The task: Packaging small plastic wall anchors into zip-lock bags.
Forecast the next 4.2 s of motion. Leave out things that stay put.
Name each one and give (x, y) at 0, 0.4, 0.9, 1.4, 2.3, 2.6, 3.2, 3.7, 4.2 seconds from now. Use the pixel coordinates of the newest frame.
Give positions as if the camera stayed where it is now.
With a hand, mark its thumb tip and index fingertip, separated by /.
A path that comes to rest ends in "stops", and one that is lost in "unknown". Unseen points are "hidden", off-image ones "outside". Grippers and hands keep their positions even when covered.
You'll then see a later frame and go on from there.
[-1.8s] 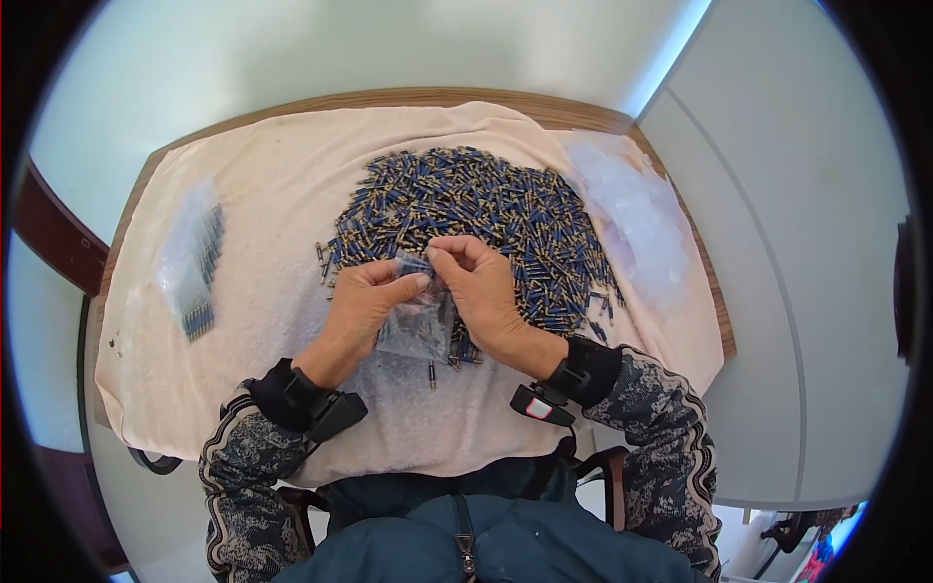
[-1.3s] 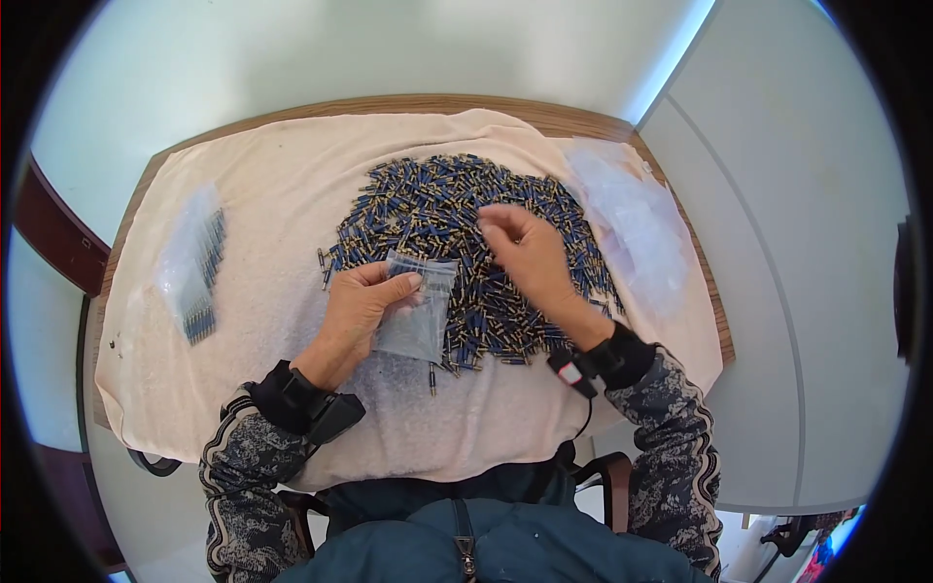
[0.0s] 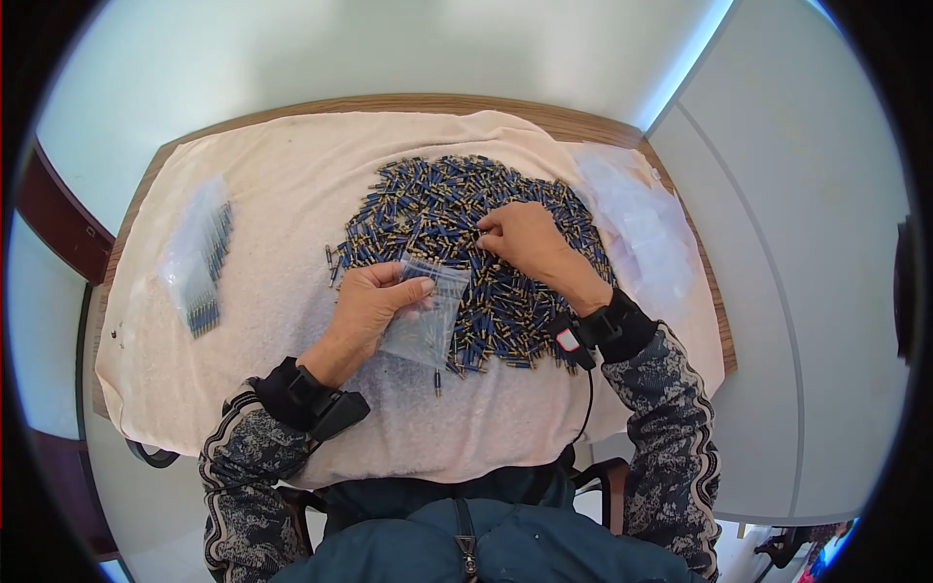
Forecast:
blue anchor with brass screw: hidden (492, 244) (470, 254) (456, 264) (452, 277) hidden hidden hidden hidden
left hand: (428, 283)/(429, 280) (428, 284)/(429, 281) (438, 291)/(440, 283) (433, 284)/(434, 282) (437, 289)/(439, 279) stops
right hand: (484, 240)/(484, 225) (501, 254)/(495, 236) (475, 249)/(468, 238) (463, 252)/(458, 250) (462, 267)/(452, 268) (466, 268)/(450, 271) (474, 261)/(448, 267) (481, 276)/(467, 264) (479, 311)/(485, 277)

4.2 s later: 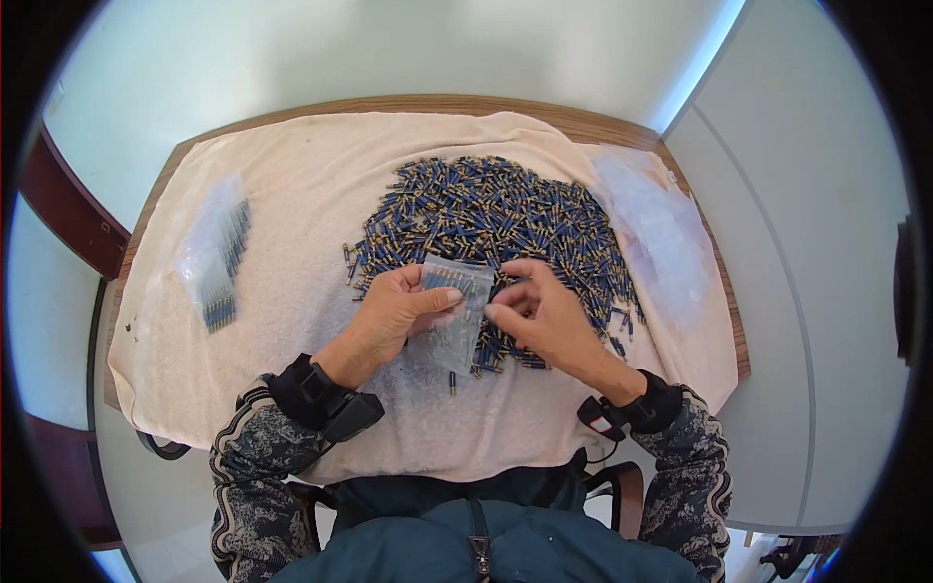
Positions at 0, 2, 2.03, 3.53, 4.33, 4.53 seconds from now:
blue anchor with brass screw: hidden (501, 211) (502, 212) (486, 264) (477, 279) (477, 283)
right hand: (496, 310)/(502, 277) (503, 209)/(505, 201) (503, 212)/(503, 206) (491, 252)/(487, 253) (480, 271)/(482, 275) (481, 275)/(484, 280)

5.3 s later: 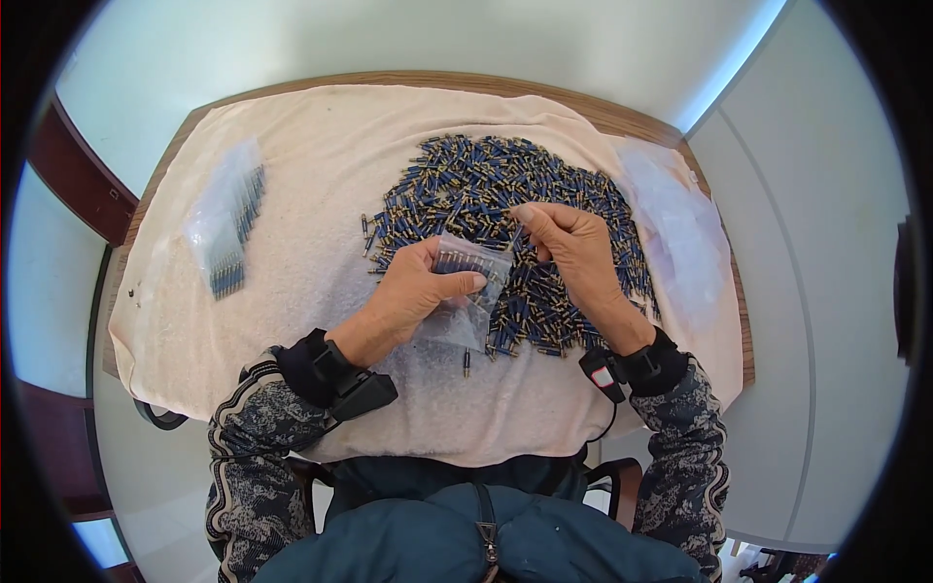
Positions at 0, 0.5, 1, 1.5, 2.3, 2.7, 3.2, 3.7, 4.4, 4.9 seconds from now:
blue anchor with brass screw: (516, 235) (506, 245) (504, 245) (496, 257) (496, 266) (495, 272) hidden hidden hidden hidden
right hand: (521, 213)/(514, 217) (508, 229)/(504, 230) (507, 233)/(508, 233) (504, 249)/(505, 243) (504, 259)/(501, 258) (503, 261)/(498, 260) (491, 312)/(505, 234) (486, 310)/(495, 242) (498, 297)/(505, 258) (503, 302)/(510, 293)

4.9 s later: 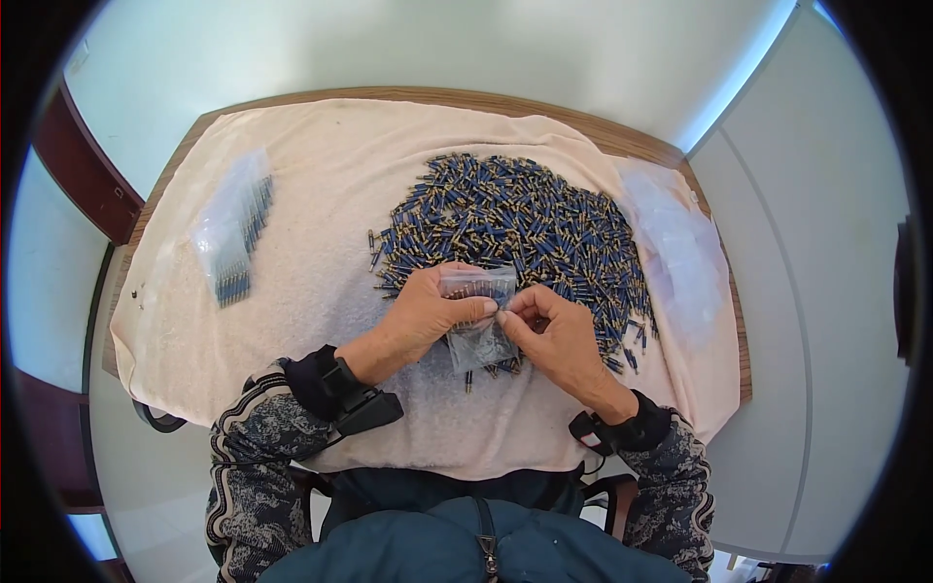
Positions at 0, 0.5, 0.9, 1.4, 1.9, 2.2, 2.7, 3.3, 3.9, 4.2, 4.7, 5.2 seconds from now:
clear zip-lock bag of anchors: (480, 316) (483, 334) (480, 354) (481, 359) (487, 356) (494, 353) stops
left hand: (491, 304)/(486, 277) (507, 333)/(506, 297) (508, 365)/(515, 316) (503, 379)/(517, 323) (493, 370)/(509, 327) (483, 374)/(506, 334) (475, 364)/(496, 326) (471, 350)/(499, 324) (483, 361)/(498, 324) (481, 355)/(494, 322) (477, 350)/(492, 324) (485, 354)/(495, 326)
right hand: (505, 318)/(512, 310) (529, 301)/(529, 299) (523, 325)/(519, 323) (521, 350)/(513, 340) (533, 347)/(522, 345) (541, 346)/(530, 342) (544, 344)/(531, 338) (545, 345)/(532, 338) (545, 342)/(532, 335) (538, 351)/(528, 338) (535, 358)/(527, 360) (538, 357)/(531, 372)

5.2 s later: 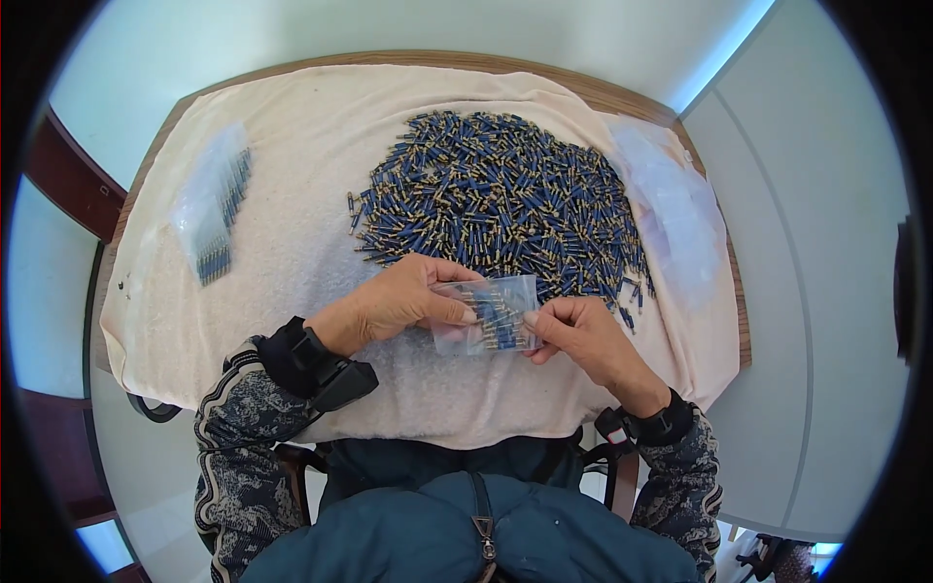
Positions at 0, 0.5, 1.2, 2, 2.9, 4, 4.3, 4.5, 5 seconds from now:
clear zip-lock bag of anchors: (485, 315) (489, 322) (490, 312) (490, 313) (521, 329) (500, 295) (484, 250) (477, 253) (488, 252)
left hand: (473, 317)/(483, 287) (476, 333)/(488, 299) (475, 322)/(486, 296) (474, 319)/(485, 298) (480, 366)/(511, 328) (491, 296)/(503, 260) (478, 266)/(484, 262) (471, 263)/(478, 257) (471, 278)/(477, 260)
right hand: (529, 318)/(523, 335) (538, 325)/(530, 340) (535, 330)/(523, 313) (540, 327)/(534, 327) (593, 330)/(591, 333) (537, 270)/(528, 249) (509, 269)/(502, 248) (489, 283)/(480, 271) (509, 260)/(500, 253)

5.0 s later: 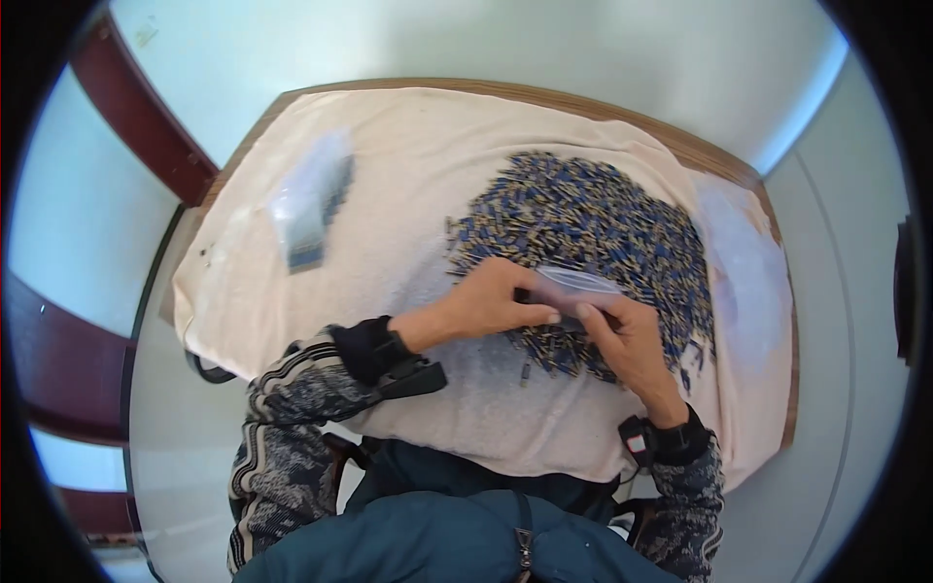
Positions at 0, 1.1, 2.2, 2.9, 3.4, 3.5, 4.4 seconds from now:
clear zip-lock bag of anchors: (569, 296) (301, 236) (309, 241) stops
blue anchor with brass screw: hidden hidden hidden (590, 242) (584, 245) (584, 245) (625, 281)
left hand: (548, 317)/(556, 301) (306, 241)/(309, 242) (572, 273)/(588, 233) (586, 234)/(582, 236) (573, 215)/(577, 220) (581, 217)/(585, 224) (593, 263)/(593, 259)
right hand: (586, 307)/(579, 298) (590, 309)/(582, 304) (601, 314)/(617, 272) (635, 294)/(635, 294) (639, 291)/(638, 281) (635, 290)/(636, 277) (636, 273)/(624, 271)

